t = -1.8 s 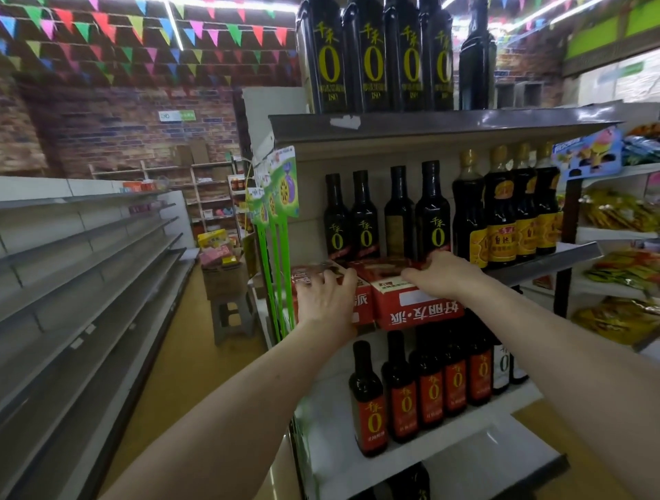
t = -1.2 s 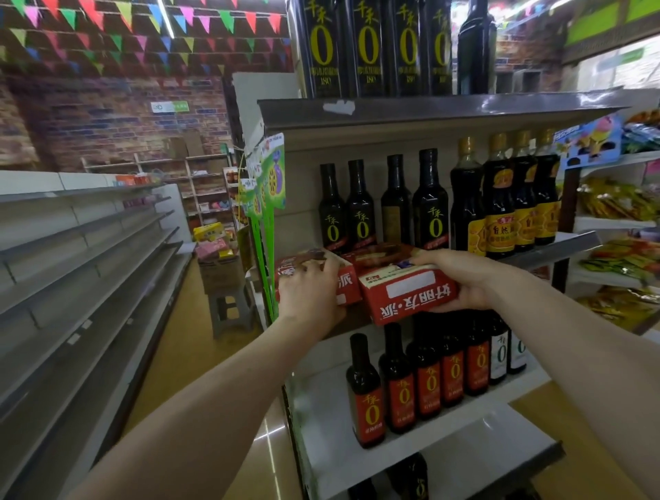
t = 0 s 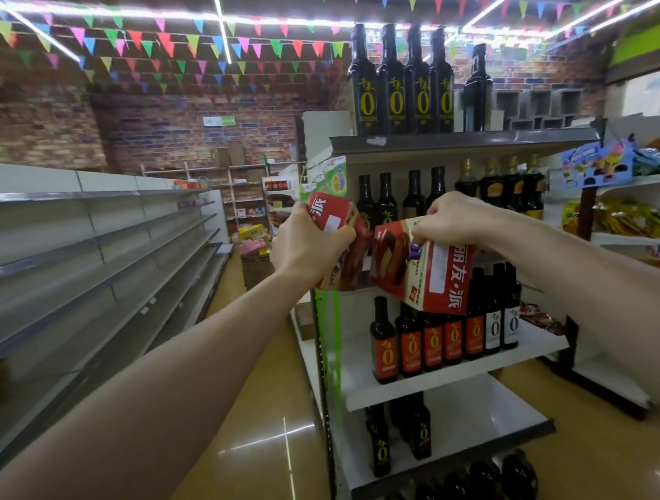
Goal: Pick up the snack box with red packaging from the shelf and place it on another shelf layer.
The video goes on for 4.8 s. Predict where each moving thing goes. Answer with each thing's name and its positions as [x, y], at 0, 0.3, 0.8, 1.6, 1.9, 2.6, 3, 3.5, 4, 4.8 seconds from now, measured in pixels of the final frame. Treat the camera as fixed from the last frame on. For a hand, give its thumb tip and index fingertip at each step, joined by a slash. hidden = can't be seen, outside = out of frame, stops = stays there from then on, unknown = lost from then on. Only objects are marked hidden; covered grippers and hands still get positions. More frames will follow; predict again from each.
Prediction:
red Choco Pie box: [338, 239] [216, 268] outside [117, 239] [142, 233] [160, 215] [173, 209] [178, 208] [182, 204] [190, 202]
red Choco Pie box: [423, 264] [311, 295] [119, 316] [183, 249] [195, 241] [198, 222] [204, 214] [205, 215] [203, 209] [208, 205]
left hand: [352, 223]/[321, 216] [229, 246]/[197, 236] outside [128, 231]/[99, 222] [151, 227]/[129, 219] [165, 212]/[152, 207] [178, 205]/[167, 201] [183, 205]/[173, 202] [185, 201]/[177, 198] [192, 198]/[185, 197]
right hand: [411, 235]/[425, 236] [292, 263]/[318, 265] [107, 277]/[135, 276] [178, 230]/[188, 229] [189, 227]/[199, 223] [193, 212]/[200, 210] [201, 206]/[206, 205] [202, 208]/[206, 205] [201, 203]/[204, 201] [207, 200]/[208, 199]

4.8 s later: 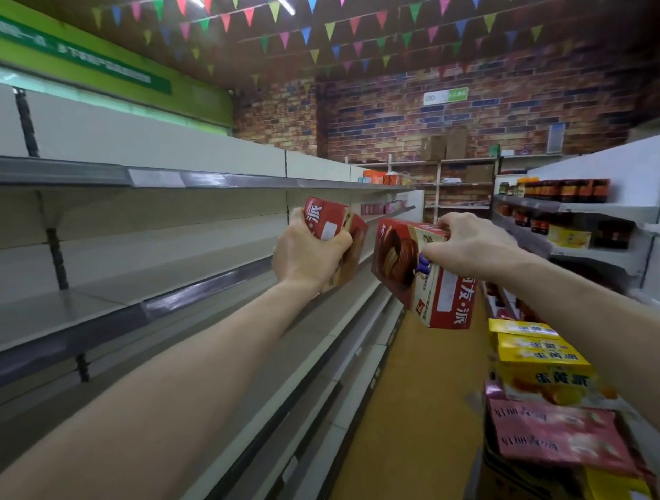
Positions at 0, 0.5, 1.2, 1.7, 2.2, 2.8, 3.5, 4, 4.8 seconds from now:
red Choco Pie box: [335, 241] [286, 234] [192, 225] [180, 228] [170, 246] [156, 256] [158, 256] [154, 258] [157, 273]
red Choco Pie box: [424, 271] [350, 259] [253, 238] [220, 238] [203, 244] [201, 257] stops
left hand: [350, 227]/[319, 217] [287, 220]/[269, 217] [187, 214]/[175, 213] [161, 221]/[161, 218] [139, 240]/[126, 239] [137, 260]/[90, 235] [156, 246]/[129, 230] [100, 216]/[62, 247] [111, 268]/[81, 293]
right hand: [424, 247]/[434, 236] [347, 235]/[353, 226] [255, 218]/[256, 208] [241, 215]/[236, 203] [233, 226]/[224, 211] [224, 239]/[212, 226] [197, 242]/[180, 217] [179, 243]/[168, 232] [183, 254]/[185, 265]

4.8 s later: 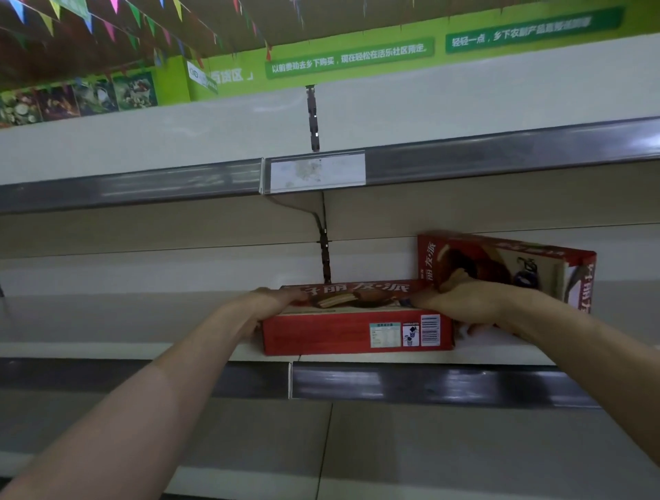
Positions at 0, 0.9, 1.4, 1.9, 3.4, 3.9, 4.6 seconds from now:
red Choco Pie box: [358, 318] [335, 275] [341, 269] [335, 266] [335, 246] stops
red Choco Pie box: [505, 278] [505, 278] [505, 278] [516, 288] [423, 294] [380, 306] [373, 323]
left hand: [315, 293]/[297, 309] [296, 278]/[292, 261] [317, 270]/[284, 250] [360, 263]/[344, 220] [365, 253]/[361, 277] [323, 277]/[326, 278] [295, 251]/[308, 272]
right hand: [405, 299]/[419, 313] [377, 282]/[379, 276] [366, 266]/[390, 251] [400, 268]/[399, 244] [475, 247]/[479, 252] [451, 293]/[459, 261] [386, 268]/[382, 298]

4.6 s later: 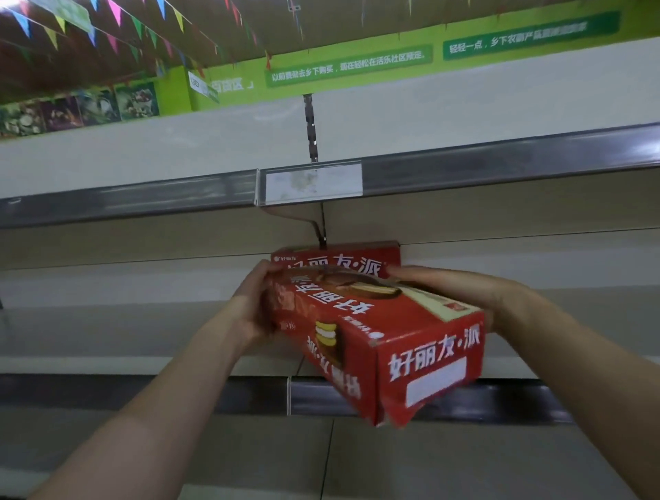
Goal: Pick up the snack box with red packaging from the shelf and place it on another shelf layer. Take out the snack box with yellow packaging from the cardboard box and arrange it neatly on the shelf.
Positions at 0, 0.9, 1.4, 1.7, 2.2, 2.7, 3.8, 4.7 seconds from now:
red Choco Pie box: [373, 335] [334, 279] [344, 290] [334, 290] [340, 289] [337, 288] [337, 285] hidden
left hand: [293, 262]/[306, 283] [260, 286]/[263, 283] [300, 287]/[289, 266] [296, 289]/[269, 263] [306, 302]/[276, 261] [304, 301]/[268, 260] [330, 288]/[327, 276] unknown
right hand: [385, 280]/[381, 311] [390, 276]/[392, 273] [372, 280]/[399, 258] [375, 297]/[394, 266] [388, 301]/[401, 282] [393, 302]/[404, 281] [350, 320]/[349, 300] unknown

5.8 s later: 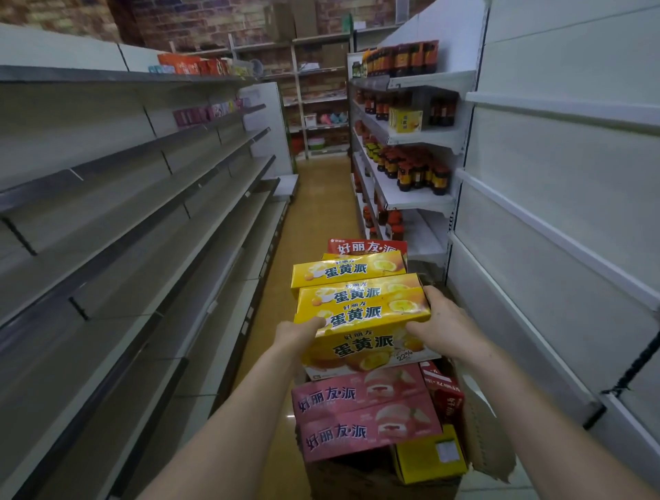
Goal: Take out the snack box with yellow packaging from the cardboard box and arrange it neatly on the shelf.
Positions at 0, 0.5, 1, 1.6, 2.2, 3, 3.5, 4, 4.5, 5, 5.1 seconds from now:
yellow custard pie box: [366, 337] [360, 334] [350, 334] [367, 346] [356, 323] [146, 305] outside hidden hidden hidden hidden
left hand: [327, 317]/[297, 327] [322, 317]/[308, 323] [306, 309]/[290, 315] [316, 319]/[303, 328] [299, 291]/[285, 308] [95, 269]/[97, 274] outside unknown
right hand: [410, 324]/[413, 300] [399, 319]/[404, 285] [381, 310]/[395, 272] [400, 310]/[411, 277] [397, 278]/[403, 250] [236, 250]/[247, 222] outside unknown

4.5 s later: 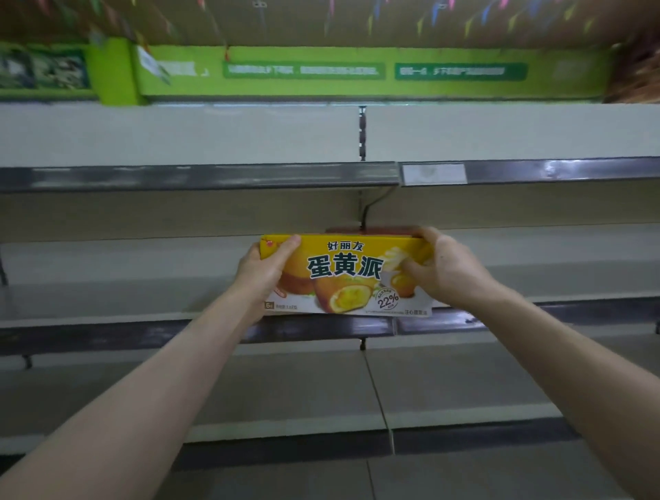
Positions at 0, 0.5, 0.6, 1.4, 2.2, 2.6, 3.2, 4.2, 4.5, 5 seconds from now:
yellow custard pie box: [346, 275] [251, 257] [247, 256] [266, 256] [260, 253] [257, 252] [285, 261] hidden hidden hidden
left hand: [296, 232]/[288, 239] [217, 223]/[208, 229] [226, 235]/[215, 237] [248, 256]/[235, 236] [259, 260]/[265, 231] [280, 264]/[283, 246] [480, 292]/[486, 278] unknown
right hand: [401, 257]/[409, 229] [305, 255]/[303, 237] [295, 258]/[297, 235] [300, 258]/[311, 236] [292, 261]/[294, 256] [304, 272]/[297, 260] [491, 315]/[493, 306] unknown

